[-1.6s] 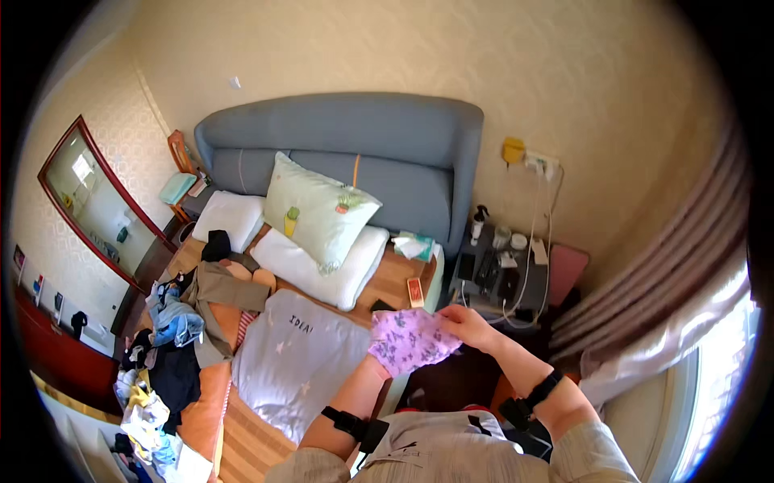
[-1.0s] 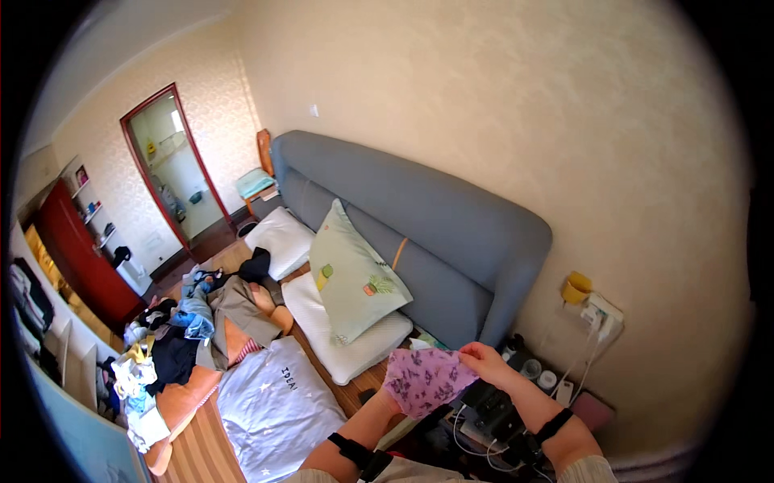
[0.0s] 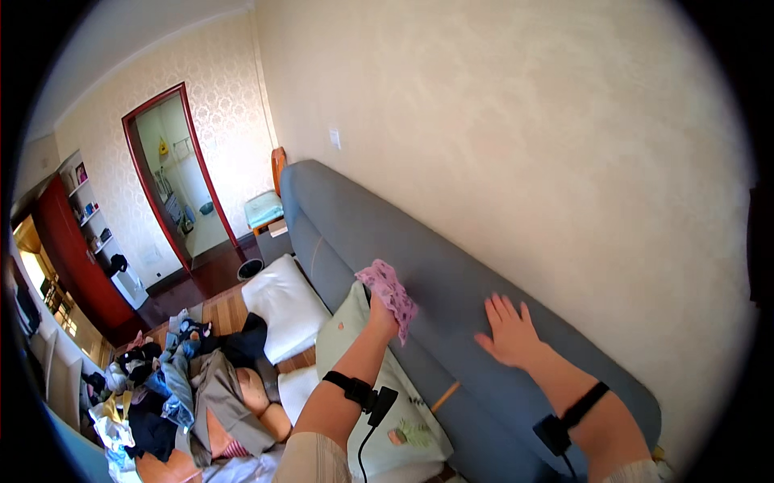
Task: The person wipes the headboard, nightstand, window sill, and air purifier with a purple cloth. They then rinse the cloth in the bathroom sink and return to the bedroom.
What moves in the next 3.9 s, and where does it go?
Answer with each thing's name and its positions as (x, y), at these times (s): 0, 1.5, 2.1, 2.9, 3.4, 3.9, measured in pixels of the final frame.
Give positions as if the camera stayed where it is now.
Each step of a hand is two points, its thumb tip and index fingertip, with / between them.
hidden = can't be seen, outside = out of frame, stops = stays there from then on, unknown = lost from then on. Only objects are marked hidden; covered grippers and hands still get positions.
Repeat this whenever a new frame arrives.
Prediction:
purple patterned cloth: (389, 293) (503, 317) (593, 378) (631, 427) (576, 374) (512, 326)
left hand: (379, 275)/(391, 272) (529, 349)/(530, 307) (597, 392)/(604, 365) (619, 446)/(629, 419) (560, 382)/(563, 353) (502, 334)/(496, 309)
right hand: (484, 341)/(491, 303) (504, 327)/(516, 301) (591, 403)/(615, 371) (609, 467)/(639, 431) (539, 403)/(567, 364) (484, 344)/(501, 309)

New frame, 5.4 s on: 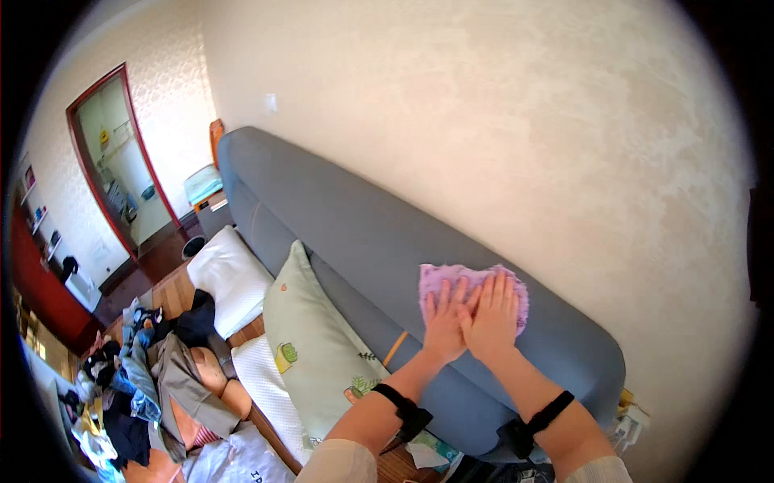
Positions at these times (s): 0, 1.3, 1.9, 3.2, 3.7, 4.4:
purple patterned cloth: (472, 293) (332, 213) (392, 268) (442, 303) (421, 264) (545, 341)
left hand: (474, 319)/(475, 286) (341, 235)/(320, 215) (416, 290)/(394, 272) (465, 318)/(438, 300) (449, 272)/(428, 257) (564, 364)/(559, 350)
right hand: (463, 308)/(492, 278) (312, 226)/(314, 203) (387, 291)/(384, 259) (555, 412)/(562, 386) (550, 410)/(553, 388) (572, 422)/(577, 405)

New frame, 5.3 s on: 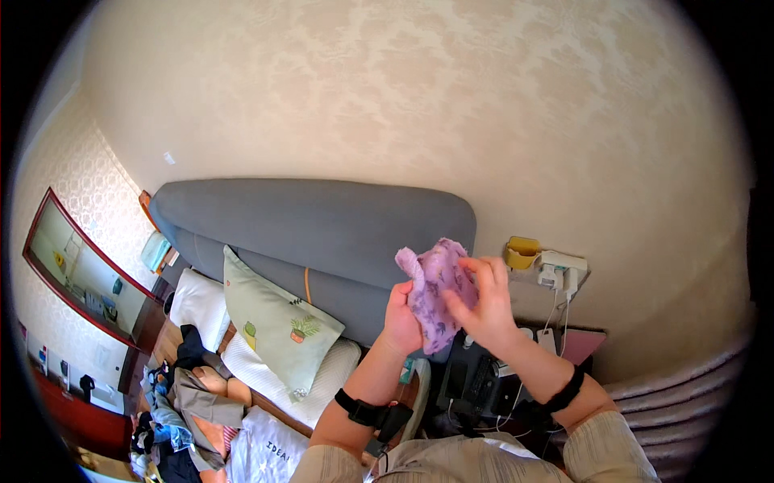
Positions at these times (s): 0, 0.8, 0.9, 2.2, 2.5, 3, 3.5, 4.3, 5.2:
purple patterned cloth: (437, 292) (448, 251) (449, 246) (341, 259) (278, 243) (272, 260) (370, 301) (458, 321) (477, 342)
left hand: (410, 282)/(444, 269) (401, 227)/(403, 240) (398, 215)/(400, 230) (332, 333)/(330, 324) (313, 338)/(310, 329) (339, 354)/(335, 345) (352, 350)/(349, 339) (403, 336)/(404, 323) (440, 294)/(441, 270)
right hand: (451, 291)/(463, 269) (471, 228)/(486, 219) (473, 222)/(491, 211) (345, 272)/(323, 266) (279, 254)/(265, 248) (276, 269)/(263, 262) (373, 312)/(364, 298) (465, 319)/(468, 302) (495, 328)/(477, 326)

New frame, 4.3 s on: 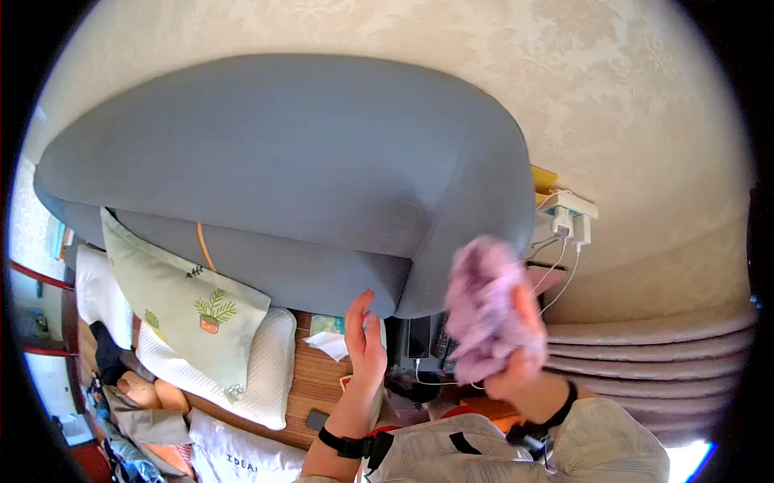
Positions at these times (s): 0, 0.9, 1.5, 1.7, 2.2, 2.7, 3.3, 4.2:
purple patterned cloth: (490, 308) (483, 314) (418, 264) (408, 276) (462, 335) (440, 308) (407, 358) (445, 372)
black smartphone: (418, 337) (418, 337) (418, 337) (418, 337) (418, 337) (415, 334) (396, 386) (423, 321)
left hand: (372, 317)/(369, 294) (478, 276)/(487, 232) (519, 208)/(525, 185) (523, 211)/(527, 175) (420, 356)/(408, 337) (422, 355)/(398, 338) (409, 404)/(380, 391) (434, 344)/(422, 329)
right hand: (507, 309)/(498, 274) (505, 293)/(479, 290) (414, 269)/(410, 255) (404, 283)/(399, 276) (468, 334)/(456, 333) (443, 315)/(438, 308) (406, 379)/(397, 364) (446, 359)/(457, 353)

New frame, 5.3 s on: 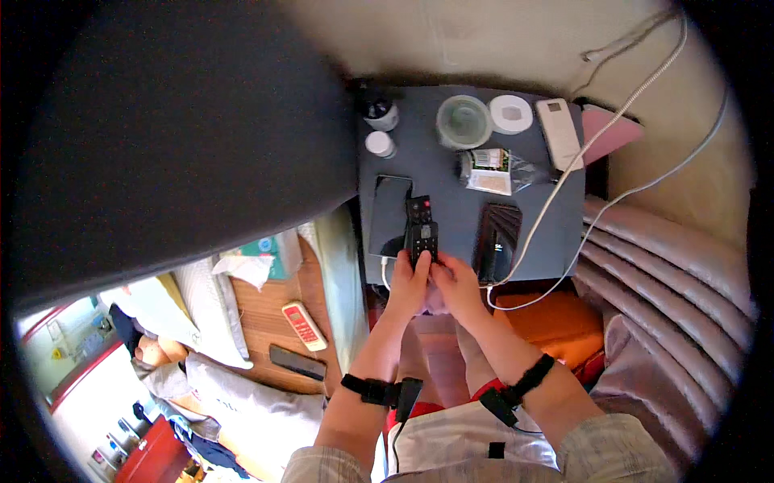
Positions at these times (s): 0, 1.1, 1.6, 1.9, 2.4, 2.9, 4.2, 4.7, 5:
purple patterned cloth: (434, 299) (432, 158) (454, 238) (440, 223) (440, 105) (431, 130) (449, 218) (449, 206) (449, 198)
long black remote control: (420, 217) (254, 283) (255, 295) stops
short black remote control: (423, 245) (263, 288) stops
clear round lidded jar: (463, 123) (463, 123) (463, 123) (465, 124) (393, 246) (394, 250) (436, 101) stops
clear labeled bottle with black cap: (497, 171) (497, 171) (497, 171) (497, 171) (497, 171) (497, 171) (497, 171) (499, 189) (380, 277)
left hand: (424, 254)/(418, 252) (251, 291)/(242, 289) (456, 183)/(444, 127) (464, 154)/(450, 88) (407, 275)/(354, 216) (408, 280)/(363, 223) (466, 148)/(450, 86) (470, 224)/(465, 171) (391, 315)/(350, 284)
right hand: (432, 268)/(434, 253) (428, 189)/(429, 162) (442, 256)/(438, 238) (447, 245)/(449, 223) (431, 130)/(429, 100) (426, 158)/(429, 128) (429, 248)/(430, 220) (434, 264)/(430, 244) (446, 224)/(447, 194)

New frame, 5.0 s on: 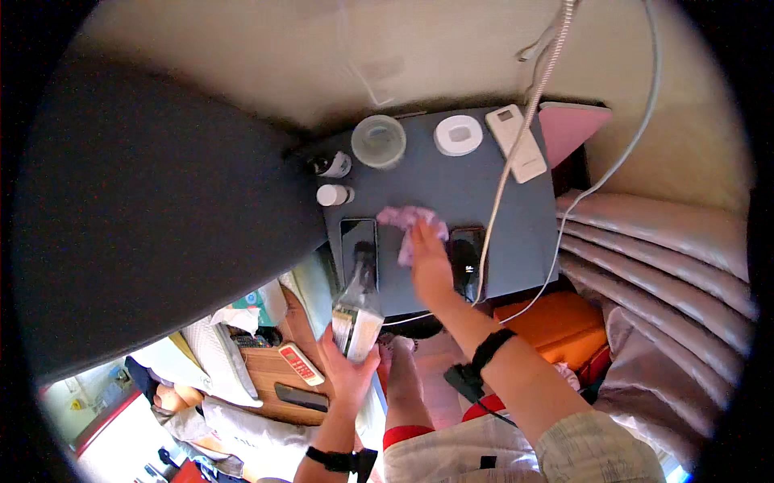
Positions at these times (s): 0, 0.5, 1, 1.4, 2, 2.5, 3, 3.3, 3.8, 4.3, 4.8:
purple patterned cloth: (415, 229) (422, 230) (420, 236) (415, 281) (493, 262) (448, 203) (431, 279) (471, 193) (458, 298) (512, 226) (544, 156)
clear labeled bottle with black cap: (358, 314) (338, 336) (389, 354) hidden hidden hidden hidden hidden hidden hidden hidden
smartphone in dark red case: (467, 262) (467, 262) (467, 262) (467, 262) (467, 262) (417, 277) (385, 292) (400, 274) (407, 233) (415, 228) (415, 228)
left hand: (373, 347)/(331, 324) (364, 364)/(323, 354) (397, 375)/(374, 351) (406, 362)/(402, 358) (436, 273)/(433, 272) (386, 292)/(399, 291) (355, 304)/(370, 301) (368, 283)/(379, 284) (381, 239)/(383, 240) (552, 306)/(565, 279) (503, 164)/(477, 167)
right hand: (416, 254)/(412, 226) (422, 262)/(412, 237) (422, 272)/(412, 249) (419, 308)/(410, 294) (498, 274)/(495, 264) (454, 217)/(448, 204) (428, 310)/(413, 301) (471, 214)/(464, 196) (468, 322)/(454, 308) (505, 248)/(495, 229) (546, 175)/(543, 153)

